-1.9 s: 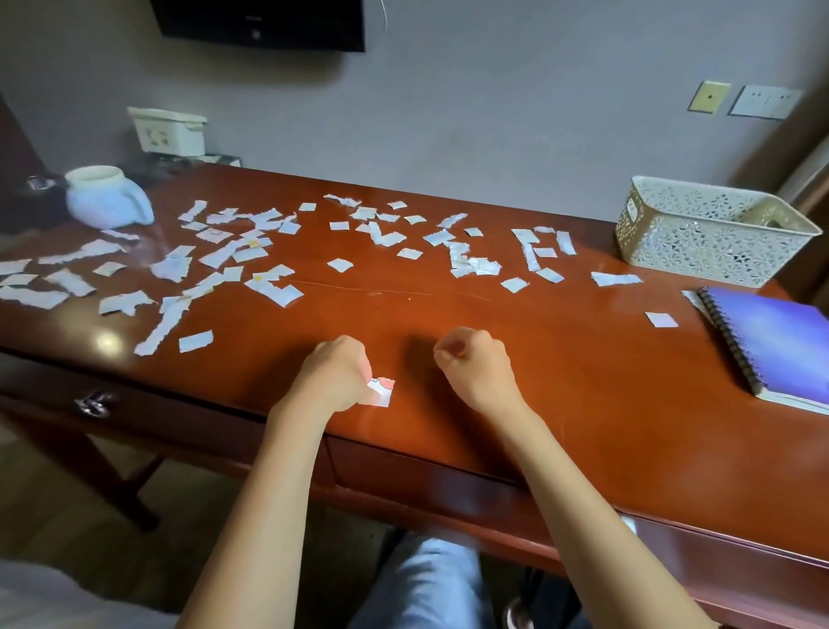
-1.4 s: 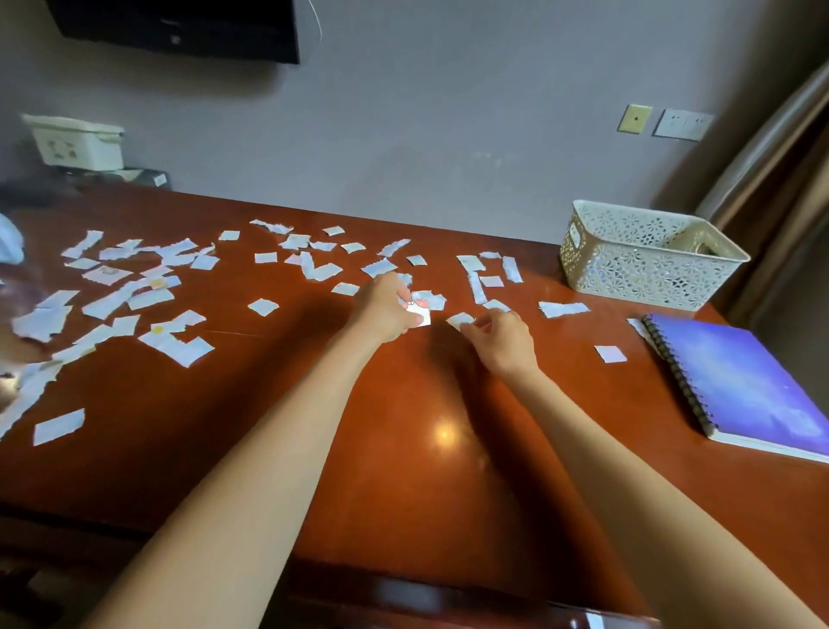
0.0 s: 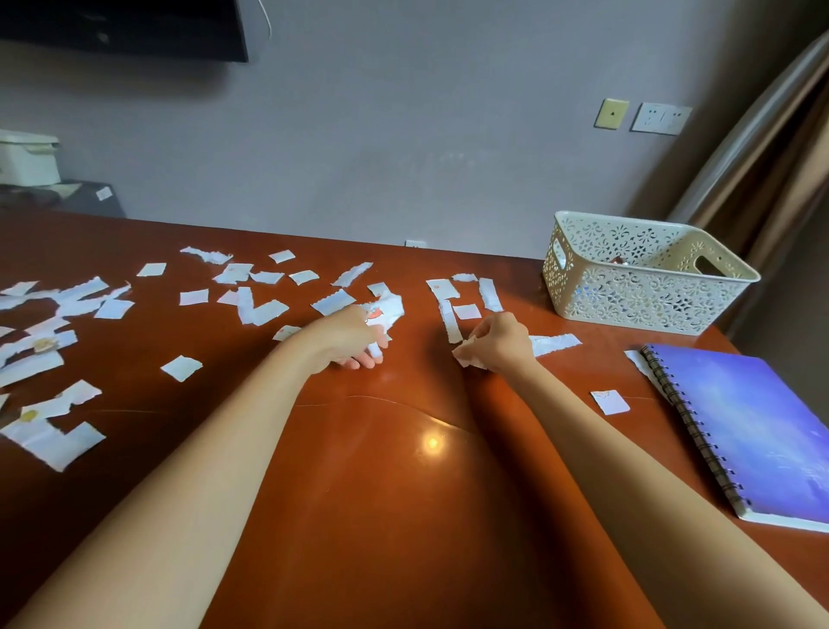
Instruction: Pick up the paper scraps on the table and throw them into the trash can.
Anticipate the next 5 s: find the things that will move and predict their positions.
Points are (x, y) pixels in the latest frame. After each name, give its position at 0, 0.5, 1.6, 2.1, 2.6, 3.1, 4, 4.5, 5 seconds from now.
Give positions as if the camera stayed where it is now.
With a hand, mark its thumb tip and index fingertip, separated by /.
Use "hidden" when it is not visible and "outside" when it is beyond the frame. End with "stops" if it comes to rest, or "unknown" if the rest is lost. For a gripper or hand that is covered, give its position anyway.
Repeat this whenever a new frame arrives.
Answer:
bunch of paper scraps: (385, 314) (358, 325) (377, 323) (451, 308) outside outside outside hidden hidden
bunch of paper scraps: (466, 353) (453, 336) (434, 333) (505, 314) outside outside outside hidden hidden
left hand: (376, 329)/(375, 335) (380, 329)/(340, 341) (378, 319)/(367, 302) (462, 297)/(453, 296) outside outside outside outside outside
right hand: (458, 355)/(467, 357) (436, 334)/(450, 326) (428, 331)/(435, 332) (503, 320)/(514, 331) outside outside outside outside outside

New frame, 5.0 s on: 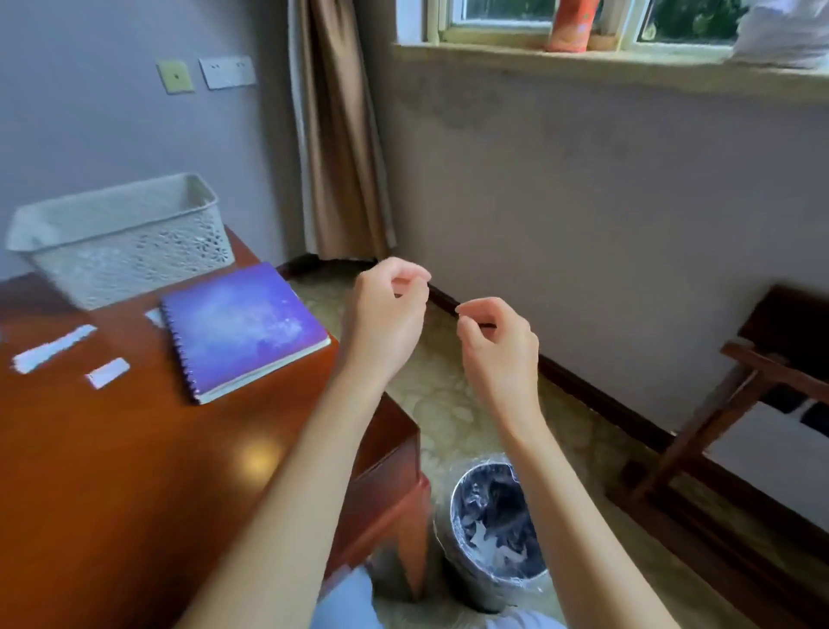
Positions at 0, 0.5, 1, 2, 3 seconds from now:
bunch of paper scraps: (53, 349) (53, 349) (44, 361) (22, 388) outside
bunch of paper scraps: (155, 316) (155, 316) (155, 316) (128, 369) outside
left hand: (416, 280)/(437, 279) (28, 405)/(57, 399) (82, 333)/(85, 329) (10, 380)/(10, 379) outside
right hand: (471, 316)/(452, 307) (120, 383)/(128, 384) (158, 315)/(165, 308) (106, 379)/(125, 350) outside

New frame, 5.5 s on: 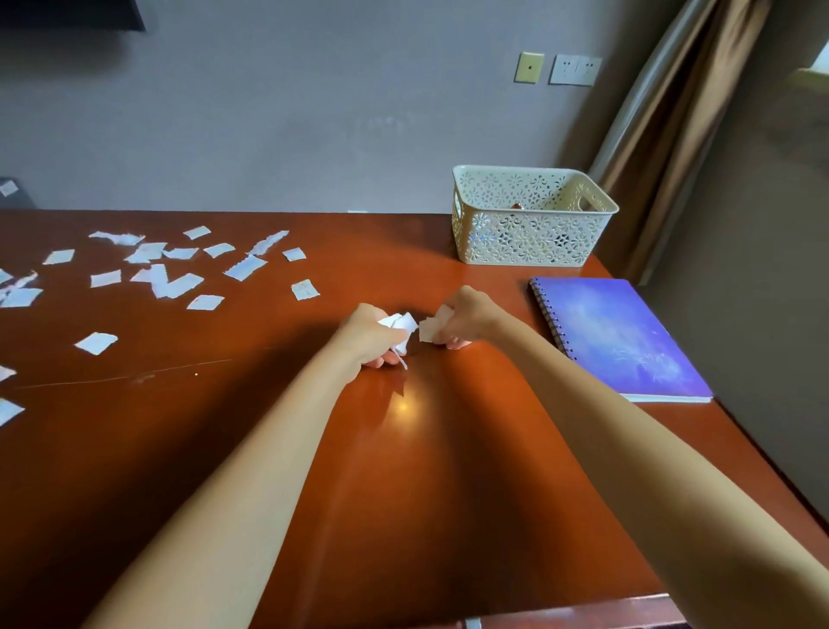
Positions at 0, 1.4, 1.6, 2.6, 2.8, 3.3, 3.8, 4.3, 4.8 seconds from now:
bunch of paper scraps: (399, 329) outside outside hidden hidden hidden hidden hidden hidden
bunch of paper scraps: (435, 327) outside outside hidden hidden hidden hidden hidden hidden
bunch of paper scraps: (205, 302) (205, 302) (205, 302) (205, 302) (205, 302) (205, 302) (205, 302) (225, 306) (214, 303)
bunch of paper scraps: (304, 289) (304, 289) (304, 289) (304, 289) (304, 289) (304, 289) (304, 289) (299, 282) (290, 258)
left hand: (403, 323)/(391, 316) outside outside outside outside (330, 373)/(343, 367) (201, 329)/(193, 323) (222, 293)/(213, 303) (216, 287)/(203, 281)
right hand: (436, 340)/(441, 330) outside outside outside outside (403, 367)/(402, 366) (287, 294)/(316, 295) (292, 280)/(305, 290) (283, 266)/(299, 261)

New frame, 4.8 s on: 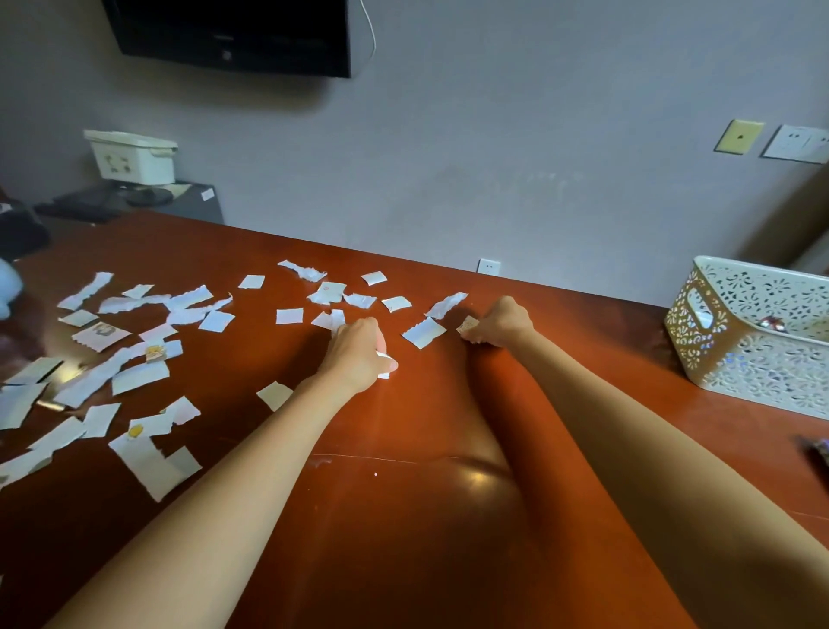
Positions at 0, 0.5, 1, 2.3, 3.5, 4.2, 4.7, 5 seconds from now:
bunch of paper scraps: (385, 366) (359, 340) (365, 345) (363, 302) outside outside outside hidden
bunch of paper scraps: (469, 328) (426, 332) (427, 346) (395, 305) hidden outside outside hidden
left hand: (396, 352)/(381, 340) (356, 327)/(323, 298) (365, 332)/(350, 323) (365, 301)/(355, 297) unknown
right hand: (462, 338)/(476, 332) (417, 336)/(428, 321) (421, 348)/(429, 336) (400, 310)/(409, 308) unknown

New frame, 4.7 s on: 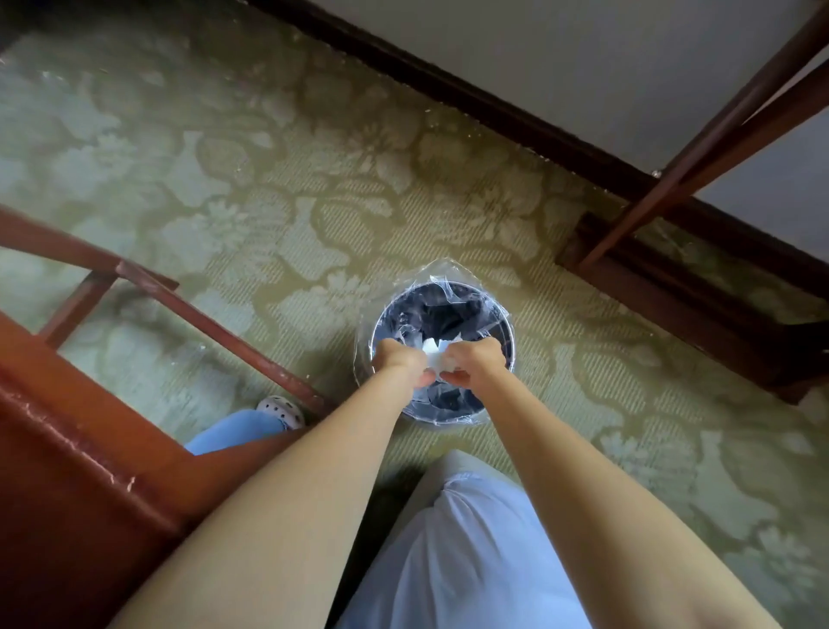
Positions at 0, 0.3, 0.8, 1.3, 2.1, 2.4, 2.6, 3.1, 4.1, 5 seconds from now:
left hand: (422, 361)/(409, 352) (411, 363)/(415, 349) (295, 158)/(367, 137) unknown
right hand: (443, 353)/(450, 357) (467, 359)/(463, 357) (466, 175)/(418, 161) unknown

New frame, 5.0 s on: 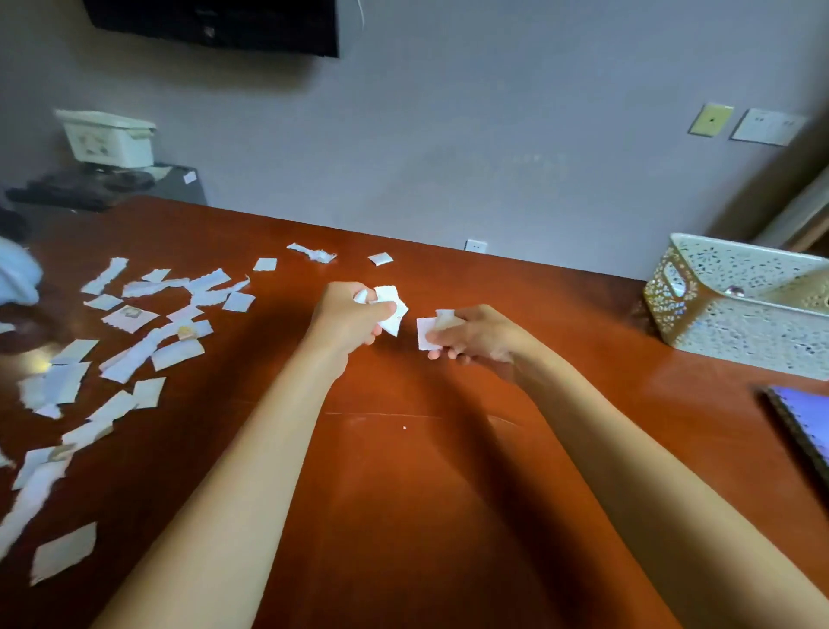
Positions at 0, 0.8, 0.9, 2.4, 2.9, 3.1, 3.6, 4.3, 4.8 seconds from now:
bunch of paper scraps: (387, 309) outside outside hidden hidden hidden hidden hidden hidden
bunch of paper scraps: (438, 331) outside outside hidden hidden hidden hidden hidden hidden
left hand: (393, 295)/(383, 291) outside outside outside outside outside (413, 413)/(415, 402) (55, 368)/(21, 352) (96, 384)/(59, 356)
right hand: (427, 337)/(437, 321) outside outside outside outside outside (476, 441)/(454, 434) (106, 396)/(159, 359) (113, 347)/(206, 324)

